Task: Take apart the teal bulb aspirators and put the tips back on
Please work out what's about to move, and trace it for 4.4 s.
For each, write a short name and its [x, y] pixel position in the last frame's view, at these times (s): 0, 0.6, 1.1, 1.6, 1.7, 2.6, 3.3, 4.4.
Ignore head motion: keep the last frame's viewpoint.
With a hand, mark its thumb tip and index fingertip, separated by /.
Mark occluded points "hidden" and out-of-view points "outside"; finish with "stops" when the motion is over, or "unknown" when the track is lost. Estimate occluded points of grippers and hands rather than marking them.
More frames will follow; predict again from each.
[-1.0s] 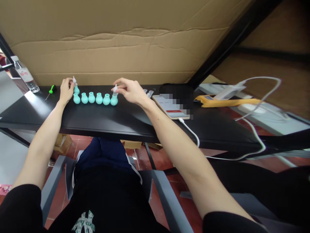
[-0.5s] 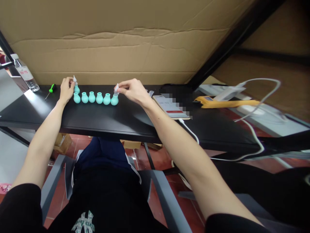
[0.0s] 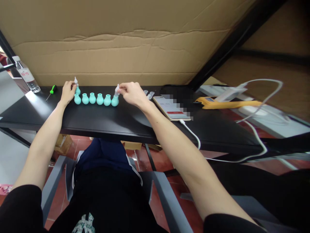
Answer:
teal bulb aspirator with white tip: [116, 98] [116, 98] [122, 87] [99, 83] [95, 83] [91, 84] stops
clear plastic collar: hidden hidden hidden [131, 91] [131, 91] hidden [131, 91] [108, 93]
left hand: [78, 83]/[76, 86] [77, 92]/[76, 89] [78, 92]/[78, 88] [82, 93]/[82, 88] [82, 93]/[82, 88] [76, 87]/[76, 85] [83, 99]/[83, 95] [89, 90]/[89, 88]
right hand: [117, 91]/[114, 94] [116, 98]/[114, 98] [120, 92]/[122, 90] [97, 89]/[100, 86] [93, 91]/[95, 86] [104, 87]/[103, 86] [133, 89]/[129, 91] [109, 89]/[109, 92]

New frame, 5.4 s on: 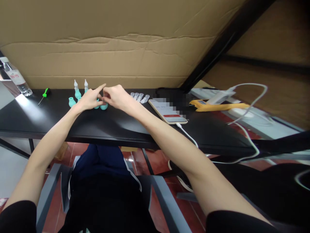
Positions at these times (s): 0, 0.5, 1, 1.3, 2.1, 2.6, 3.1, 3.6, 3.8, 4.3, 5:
white pointed tip: hidden hidden hidden hidden [114, 85] [106, 92] [106, 95] [106, 96] [106, 96] [105, 95] [105, 93]
left hand: [103, 103]/[106, 85] [103, 103]/[108, 85] [103, 102]/[106, 87] [102, 101]/[104, 95] [102, 99]/[105, 94] [104, 99]/[104, 98] [104, 100]/[104, 101] [104, 101]/[105, 102] [105, 101]/[106, 102] [103, 102]/[104, 103] [103, 102]/[104, 100]
right hand: [104, 98]/[103, 99] [105, 99]/[103, 101] [104, 96]/[102, 101] [108, 87]/[105, 88] [115, 85]/[112, 86] [102, 92]/[100, 93] [103, 95]/[102, 95] [102, 95]/[101, 95] [102, 96]/[102, 96] [104, 97]/[102, 98] [102, 95]/[102, 95]

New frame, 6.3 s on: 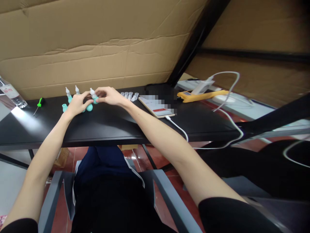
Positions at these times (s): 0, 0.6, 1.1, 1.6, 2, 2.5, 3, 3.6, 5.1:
teal bulb: [96, 100] [89, 92] [90, 97] [87, 97] stops
teal bulb: [89, 107] [89, 107] [89, 107] [89, 106] [89, 106] [100, 111] [102, 111] [103, 111] [101, 114]
clear plastic collar: [94, 96] [88, 91] [91, 93] [86, 93] stops
white pointed tip: [92, 91] [87, 91] [91, 90] [85, 89] stops
clear plastic collar: [123, 94] [123, 94] [123, 94] [123, 94] [123, 94] [123, 94] [118, 93] [109, 92] [101, 108]
left hand: [92, 101]/[93, 95] [86, 94]/[86, 91] [87, 94]/[88, 90] [90, 104]/[87, 104] [91, 103]/[88, 104] [103, 110]/[98, 110] [104, 112]/[98, 110] [104, 111]/[101, 112] [105, 113]/[100, 116]
right hand: [95, 103]/[93, 98] [87, 94]/[83, 87] [91, 89]/[87, 91] [87, 86]/[84, 88] [86, 89]/[86, 90] [122, 90]/[120, 89] unknown

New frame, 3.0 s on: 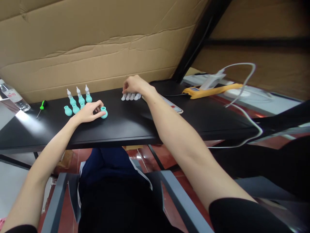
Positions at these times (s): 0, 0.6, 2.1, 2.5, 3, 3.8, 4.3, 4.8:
clear plastic collar: [120, 93] [110, 92] [103, 109] [103, 109] [104, 109] [104, 108] stops
white pointed tip: [123, 98] [123, 98] [123, 98] [123, 98] [123, 98] [123, 98] [123, 98] [106, 96]

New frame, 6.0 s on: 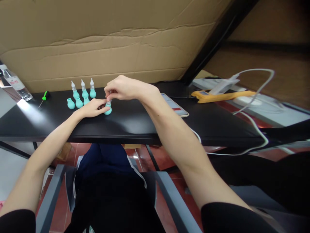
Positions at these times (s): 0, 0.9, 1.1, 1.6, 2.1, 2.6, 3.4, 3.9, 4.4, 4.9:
teal bulb: [108, 110] [108, 110] [109, 109] [108, 109] [103, 89] [103, 92] stops
teal bulb: [86, 101] [86, 101] [86, 101] [86, 101] [86, 101] [86, 101] [86, 101] [86, 101] [92, 103] [100, 106]
clear plastic collar: [108, 104] [108, 103] [108, 102] [108, 101] [106, 84] [105, 87] [101, 87] stops
white pointed tip: [108, 99] [107, 98] [108, 98] [109, 95] [109, 81] [107, 84] [101, 81] stops
left hand: [110, 109]/[103, 110] [109, 108]/[100, 110] [108, 108]/[103, 110] [110, 106]/[105, 109] [95, 87]/[94, 87] [85, 89]/[86, 91] [89, 92]/[90, 95] [90, 92]/[90, 95] [91, 93]/[92, 95] [101, 99]/[99, 103]
right hand: [105, 98]/[107, 101] [99, 98]/[103, 101] [97, 95]/[105, 101] [103, 93]/[106, 95] [107, 78]/[106, 80] [106, 82]/[105, 83] [98, 95]/[99, 75] unknown

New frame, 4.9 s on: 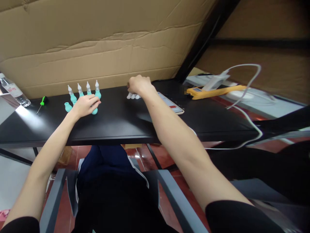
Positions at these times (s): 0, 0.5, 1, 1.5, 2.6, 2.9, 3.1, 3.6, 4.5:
clear plastic collar: [130, 92] [127, 89] [100, 95] [99, 101] [97, 101] stops
left hand: [98, 102]/[97, 106] [97, 102]/[97, 104] [99, 104]/[99, 95] [101, 107]/[99, 93] [101, 107]/[100, 93] [102, 107]/[99, 93] [102, 107]/[99, 95] [101, 107]/[99, 96] [101, 109]/[100, 93]
right hand: [124, 89]/[126, 88] [126, 85]/[124, 86] [97, 94]/[99, 93] [95, 97]/[95, 98] [97, 104]/[99, 98] [98, 103]/[98, 99] [99, 102]/[97, 100] [99, 103]/[95, 103] [92, 99]/[101, 102]

